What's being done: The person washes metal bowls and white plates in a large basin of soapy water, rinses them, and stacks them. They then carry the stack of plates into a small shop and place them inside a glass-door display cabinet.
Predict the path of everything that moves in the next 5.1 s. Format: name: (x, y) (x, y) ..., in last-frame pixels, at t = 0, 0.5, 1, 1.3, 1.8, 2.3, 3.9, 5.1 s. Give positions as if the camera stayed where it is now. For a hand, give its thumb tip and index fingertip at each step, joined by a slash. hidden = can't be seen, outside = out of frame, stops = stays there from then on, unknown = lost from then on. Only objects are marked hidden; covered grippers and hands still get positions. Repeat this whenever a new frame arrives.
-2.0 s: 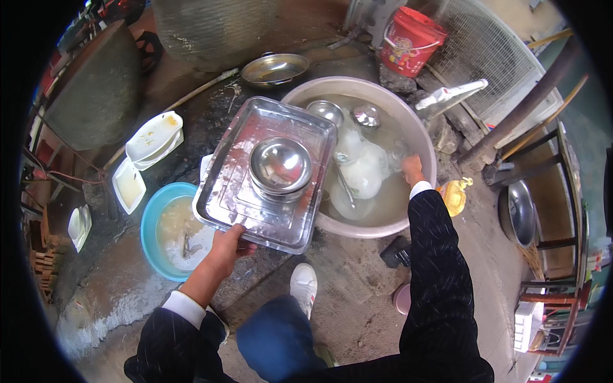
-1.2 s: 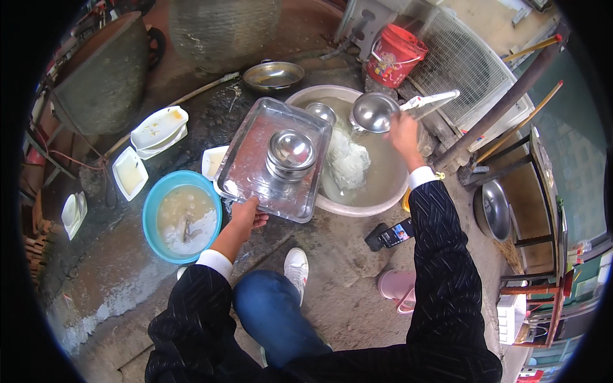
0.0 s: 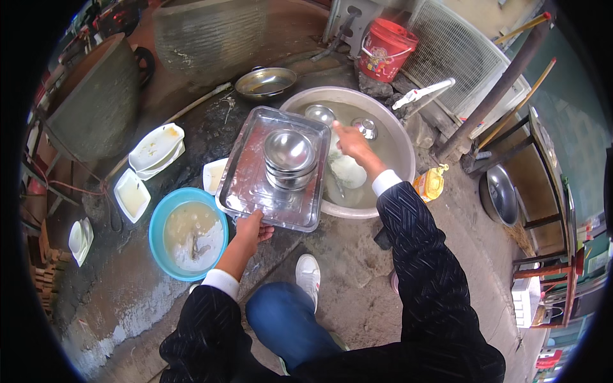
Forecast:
stack of small steel bowls: (289, 169) (289, 176) (289, 174) (291, 169) (292, 169) (293, 169) (307, 160) (286, 175)
small steel bowl: (289, 150) (287, 158) (288, 155) (290, 150) (292, 150) (292, 151) hidden (286, 163)
small steel bowl: (364, 128) (372, 144) (376, 153) (375, 158) (383, 154) (334, 114) (295, 150) (296, 150)
small steel bowl: (320, 117) (320, 117) (320, 117) (320, 117) (320, 117) hidden (362, 140) (336, 100)
right hand: (331, 127)/(337, 135) (349, 140)/(358, 117) (388, 156)/(384, 157) (394, 157)/(392, 148) (390, 136)/(392, 128) (354, 122)/(350, 127) (372, 144)/(373, 138) (350, 107)/(346, 115)

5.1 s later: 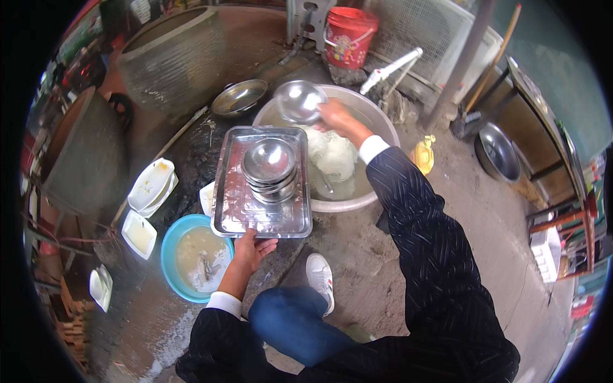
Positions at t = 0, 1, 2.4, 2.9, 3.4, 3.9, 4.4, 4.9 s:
rectangular steel tray: (262, 182) (259, 189) (250, 189) stops
stack of small steel bowls: (272, 184) (262, 188) (243, 195) (255, 196) (260, 196) (260, 193) stops
small steel bowl: (300, 101) (251, 156) (215, 167) (237, 162) (242, 159) (244, 159) stops
steel ladles: (325, 180) (325, 180) (311, 150) (311, 164) (311, 177) (317, 142) (309, 110) (283, 157)
left hand: (253, 228)/(262, 230) (245, 235)/(251, 232) (235, 239)/(241, 234) (243, 240)/(251, 235) (246, 238)/(253, 234) (249, 235)/(256, 231) stops
right hand: (316, 104)/(316, 113) (294, 133)/(296, 135) (309, 175)/(310, 172) (303, 167)/(294, 162) (307, 165)/(306, 164) (327, 146)/(323, 138) (318, 122)/(331, 126) (290, 167)/(294, 166)

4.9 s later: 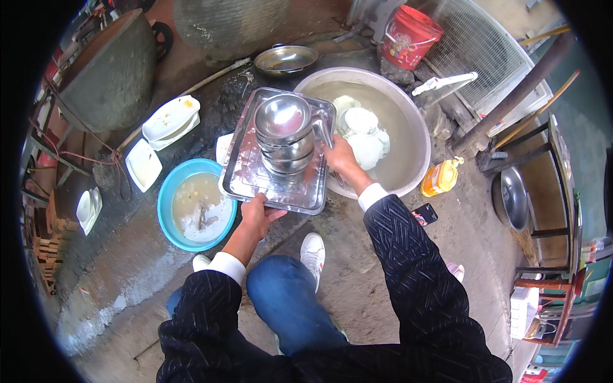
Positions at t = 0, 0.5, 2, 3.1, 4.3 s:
rectangular steel tray: (278, 152) (282, 151) (299, 158) (342, 99) (244, 145)
stack of small steel bowls: (286, 154) (282, 151) (300, 151) (332, 97) (250, 142)
small steel bowl: (284, 118) (274, 116) (277, 120) (289, 92) (228, 94)
steel ladles: (322, 128) (315, 149) (327, 147) (349, 43) (292, 120)
left hand: (264, 194)/(271, 193) (261, 193)/(267, 190) (276, 139)/(288, 141) (299, 111)/(317, 104) (214, 124)/(204, 99)
right hand: (323, 141)/(326, 142) (310, 167)/(325, 172) (330, 156)/(336, 160) (368, 60)/(379, 54) (294, 142)/(295, 151)

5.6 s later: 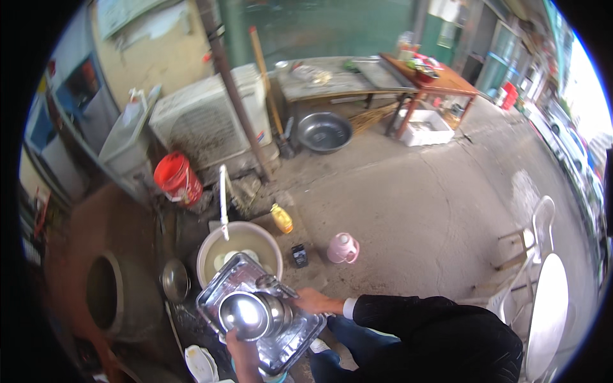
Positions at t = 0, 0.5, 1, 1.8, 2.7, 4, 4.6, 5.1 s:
rectangular steel tray: (260, 314) (403, 226) (467, 160) (468, 105) (446, 83) (440, 79) stops
stack of small steel bowls: (273, 314) (416, 225) (478, 166) (479, 110) (451, 83) (447, 81) stops
small steel bowl: (243, 315) (407, 203) (473, 150) (473, 99) (448, 76) stops
steel ladles: (277, 286) (430, 215) (485, 168) (485, 113) (454, 84) (447, 82) hidden hidden
scissors with yellow and red handles: hidden (455, 83) (455, 83) (455, 83) (455, 83) (455, 83) (452, 88) (464, 69)
left hand: (243, 328)/(245, 322) (378, 207)/(382, 208) (458, 149)/(460, 154) (465, 98)/(465, 103) (442, 79)/(440, 81) (440, 73)/(435, 75) (439, 71)/(436, 77) (440, 94)/(438, 99)
right hand: (291, 301)/(293, 298) (429, 229)/(430, 238) (485, 177)/(485, 187) (483, 117)/(484, 124) (455, 88)/(456, 92) (451, 84)/(449, 82) (453, 91)/(454, 90) (463, 71)/(462, 71)

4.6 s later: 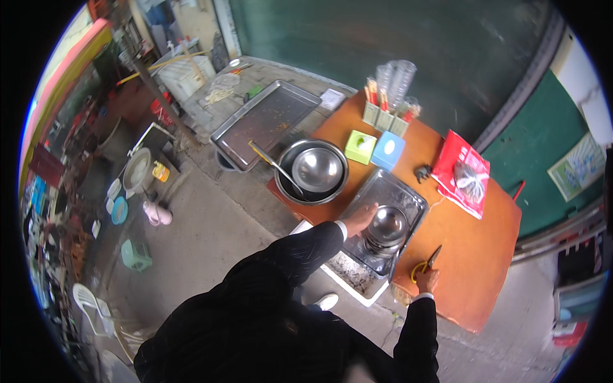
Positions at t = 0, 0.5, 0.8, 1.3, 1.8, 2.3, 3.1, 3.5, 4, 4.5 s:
scissors with yellow and red handles: (426, 266) (454, 272) (340, 176) (205, 153) (229, 94) (229, 94) (229, 94) hidden hidden hidden
left hand: (376, 204)/(375, 212) (256, 226)/(263, 230) (193, 225)/(199, 227) (151, 251)/(156, 251) (128, 225)/(131, 227) (113, 241)/(115, 242) (90, 255)/(92, 256) (82, 234)/(84, 235) (86, 211)/(88, 211) (102, 193)/(104, 192)
right hand: (419, 273)/(430, 272) (444, 273)/(449, 268) (322, 172)/(340, 159) (200, 149)/(200, 154) (205, 135)/(205, 136) (134, 188)/(138, 187) (84, 209)/(82, 213) (90, 208)/(89, 210) (100, 194)/(99, 195) (116, 194)/(115, 196)

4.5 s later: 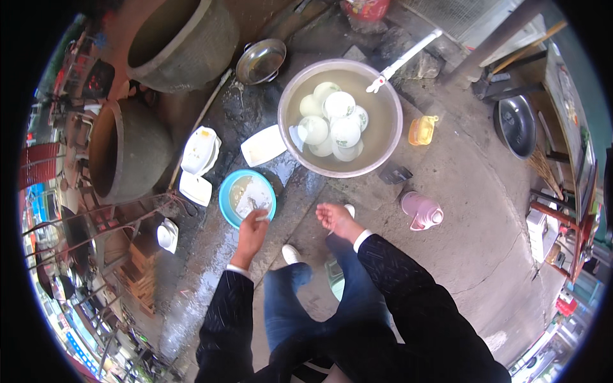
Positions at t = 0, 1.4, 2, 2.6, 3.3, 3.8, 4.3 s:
white plate with green motif: (313, 130) (313, 130) (312, 132) (313, 125) (314, 117) (300, 120) (284, 118)
left hand: (266, 221)/(266, 213) (280, 202)/(282, 198) (287, 170)/(283, 161) (312, 140)/(310, 132) (304, 129)/(305, 114) (287, 116)/(292, 115) (272, 115)/(273, 111)
right hand: (324, 204)/(318, 208) (329, 135)/(326, 139) (307, 118)/(315, 110) (345, 132)/(349, 133) (331, 120)/(331, 119) (306, 123)/(314, 120) (353, 117)/(363, 117)

